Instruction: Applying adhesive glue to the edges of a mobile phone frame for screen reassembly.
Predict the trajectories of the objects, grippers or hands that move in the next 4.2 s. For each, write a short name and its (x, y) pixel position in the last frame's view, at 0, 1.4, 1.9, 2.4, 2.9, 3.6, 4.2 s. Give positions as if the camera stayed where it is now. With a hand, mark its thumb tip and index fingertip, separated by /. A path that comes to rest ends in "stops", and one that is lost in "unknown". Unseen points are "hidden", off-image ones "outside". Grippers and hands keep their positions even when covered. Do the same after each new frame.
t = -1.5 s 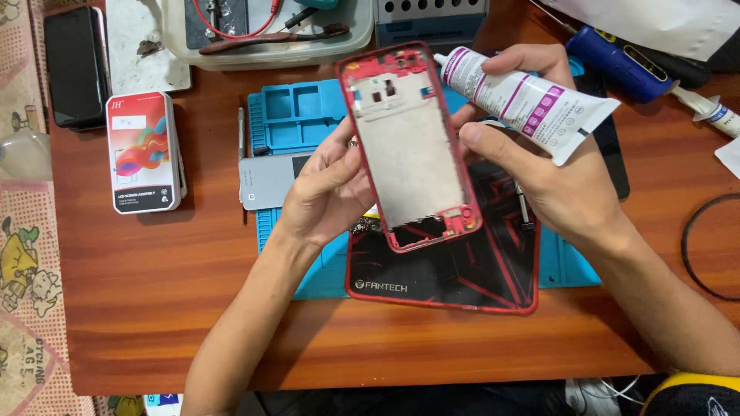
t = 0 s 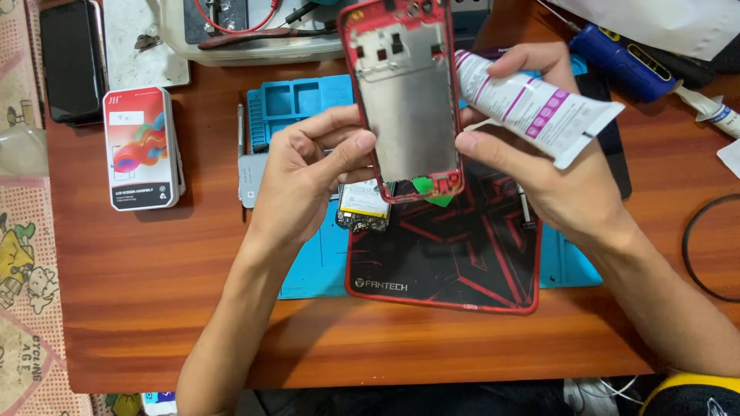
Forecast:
red phone frame: (402, 97) (392, 97) (361, 155) (363, 203) (323, 186) (268, 146) (253, 152)
white and purple glue tube: (532, 105) (530, 112) (495, 159) (436, 253) (514, 198) (524, 106) (417, 123)
left hand: (369, 139)/(378, 118) (365, 142)/(359, 126) (363, 145)/(381, 112) (332, 134)/(363, 156) (338, 159)/(353, 140) (261, 115)/(249, 100) (381, 150)/(391, 104)
right hand: (460, 141)/(503, 76) (461, 157)/(501, 85) (442, 176)/(466, 141) (415, 263)/(413, 281) (460, 196)/(509, 207) (485, 110)/(503, 80) (430, 155)/(397, 119)

